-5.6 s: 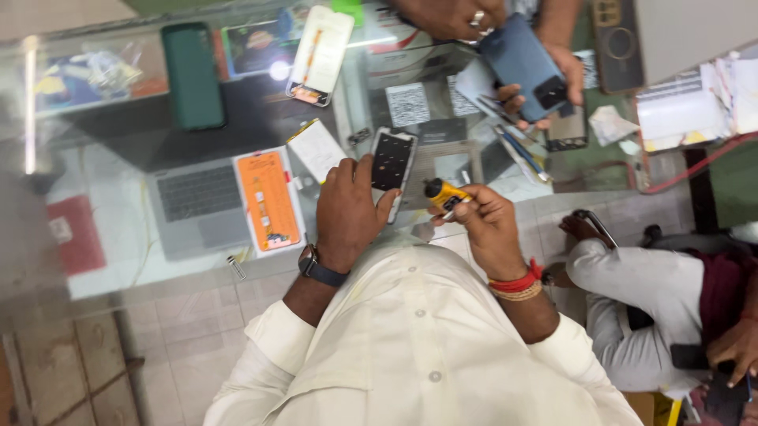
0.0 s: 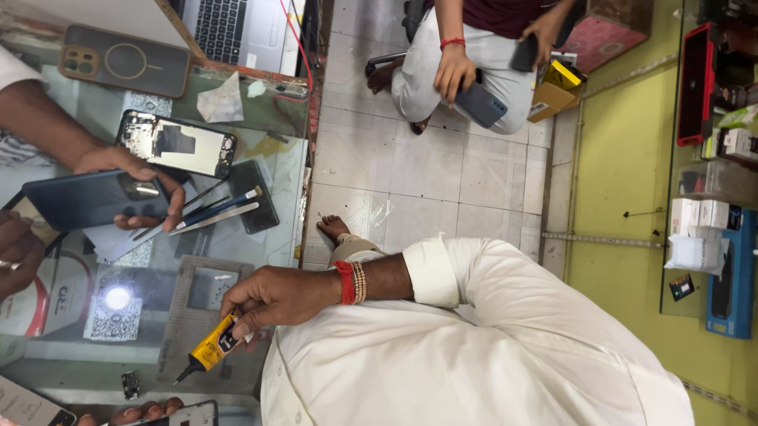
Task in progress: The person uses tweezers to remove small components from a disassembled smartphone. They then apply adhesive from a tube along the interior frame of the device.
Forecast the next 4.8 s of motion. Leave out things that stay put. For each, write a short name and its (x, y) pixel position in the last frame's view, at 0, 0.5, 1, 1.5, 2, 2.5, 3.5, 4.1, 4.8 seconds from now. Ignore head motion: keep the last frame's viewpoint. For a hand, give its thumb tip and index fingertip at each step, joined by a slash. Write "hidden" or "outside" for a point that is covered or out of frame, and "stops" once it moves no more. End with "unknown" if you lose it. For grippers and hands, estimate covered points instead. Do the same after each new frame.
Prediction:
disassembled smartphone frame: (184, 418) outside outside outside (175, 415) (184, 401) (187, 404) outside outside
yellow adhesive tube: (217, 344) (226, 343) (189, 290) (146, 371) outside outside outside (127, 371) (156, 420)
left hand: outside/(108, 401) outside/(124, 382) outside/(101, 388) outside/(86, 409) outside/(96, 407) outside/(109, 389) outside/(110, 387) outside outside
right hand: (237, 332)/(226, 333) (245, 330)/(232, 327) (207, 292)/(185, 284) (163, 366)/(137, 356) outside outside outside (137, 366)/(123, 355) (161, 411)/(148, 408)

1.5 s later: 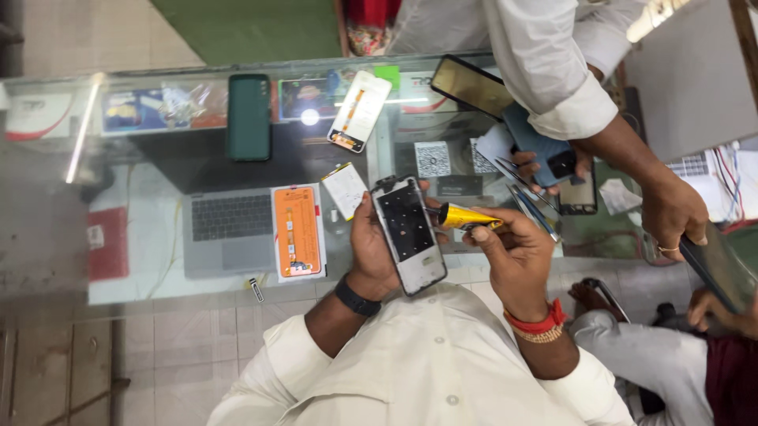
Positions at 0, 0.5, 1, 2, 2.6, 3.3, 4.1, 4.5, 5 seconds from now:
disassembled smartphone frame: (409, 235) (411, 238) (418, 241) (418, 244) (394, 221) (389, 213) (412, 224) stops
yellow adhesive tube: (465, 218) (411, 217) (408, 219) (412, 222) (463, 205) (435, 235) (418, 208) (405, 210) (404, 209)
left hand: (361, 190)/(424, 183) (358, 194)/(419, 186) (371, 194)/(428, 190) (377, 193)/(434, 192) (338, 189)/(400, 172) (330, 190)/(386, 166) (360, 189)/(412, 176) (363, 189)/(416, 176) (364, 189)/(420, 175)
right hand: (474, 230)/(476, 210) (421, 227)/(424, 209) (417, 229)/(424, 215) (424, 231)/(427, 214) (473, 213)/(476, 201) (444, 237)/(447, 228) (428, 215)/(434, 199) (414, 218)/(419, 203) (413, 217)/(419, 202)

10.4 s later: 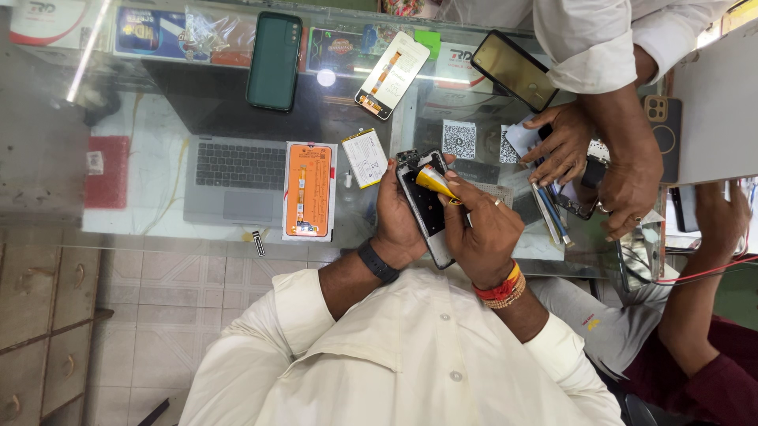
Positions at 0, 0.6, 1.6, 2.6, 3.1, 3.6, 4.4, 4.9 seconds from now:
disassembled smartphone frame: (432, 209) (432, 208) (434, 213) (440, 223) stops
yellow adhesive tube: (436, 183) (438, 182) (433, 191) (440, 196) (440, 195) (439, 196) (433, 209) (432, 213)
left hand: (389, 159)/(443, 156) (388, 159)/(443, 155) (391, 164)/(448, 163) (403, 164)/(463, 172) (405, 164)/(465, 171) (408, 162)/(467, 171) (404, 164)/(467, 176) (402, 164)/(464, 174)
right hand: (443, 194)/(454, 183) (448, 193)/(456, 182) (443, 202)/(452, 194) (448, 206)/(456, 193) (448, 205)/(457, 194) (445, 206)/(455, 195) (441, 220)/(451, 212) (445, 225)/(446, 214)

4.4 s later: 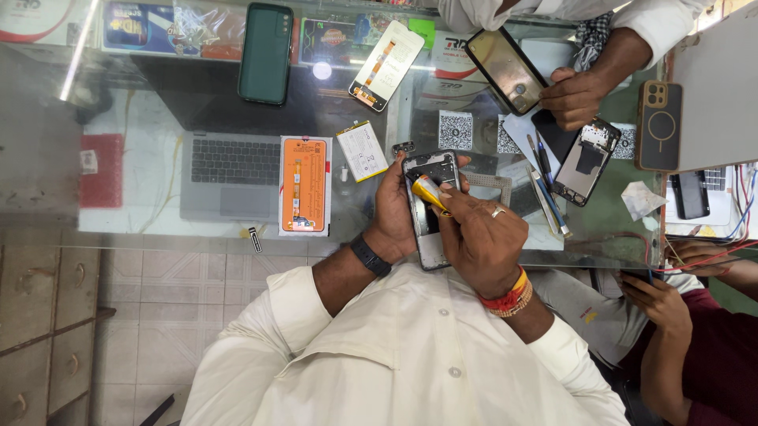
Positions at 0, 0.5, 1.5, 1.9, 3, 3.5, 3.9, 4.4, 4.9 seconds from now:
disassembled smartphone frame: (435, 211) (434, 209) (429, 201) (425, 198) (419, 187) (418, 181) (417, 175) (416, 170) (412, 166)
yellow adhesive tube: (430, 194) (428, 198) (424, 204) (420, 206) (416, 217) (417, 219) (418, 218) (421, 224) (425, 231)
left hand: (399, 149)/(465, 159) (396, 149)/(461, 158) (390, 146)/(453, 151) (387, 143)/(450, 145) (373, 135)/(438, 133) (368, 130)/(435, 127) (366, 125)/(433, 119) (364, 121)/(431, 115) (360, 119)/(428, 111)
right hand: (439, 206)/(448, 196) (442, 210)/(444, 199) (436, 215)/(438, 205) (433, 217)/(434, 209) (430, 227)/(431, 217) (431, 229)/(431, 221) (433, 229)/(433, 222) (437, 234)/(438, 227) (440, 240)/(440, 233)

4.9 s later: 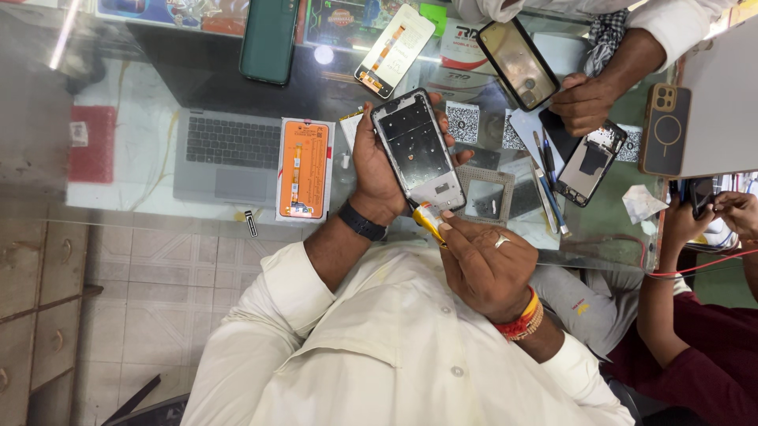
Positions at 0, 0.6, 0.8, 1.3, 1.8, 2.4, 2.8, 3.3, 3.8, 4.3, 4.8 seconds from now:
disassembled smartphone frame: (418, 154) (419, 150) (420, 150) (425, 148) (441, 146) (458, 147) (473, 156) (462, 167) (457, 180) stops
yellow adhesive tube: (430, 221) (436, 230) (437, 231) (441, 236) (457, 235) (464, 241) (460, 246) (518, 173) (497, 156) stops
left hand: (365, 102)/(438, 96) (363, 98)/(438, 90) (364, 96)/(438, 90) (375, 89)/(447, 89) (395, 79)/(475, 88) (418, 71)/(501, 91) (450, 76)/(526, 113) (413, 97)/(492, 100) (407, 118)/(484, 116) (410, 120)/(484, 116) (413, 121)/(487, 119)
right hand: (445, 231)/(447, 225) (453, 240)/(454, 232) (455, 243)/(455, 233) (456, 247)/(458, 240) (473, 244)/(475, 238) (482, 247)/(483, 244) (482, 242)/(483, 244) (519, 188)/(542, 175) (502, 172)/(523, 161) stops

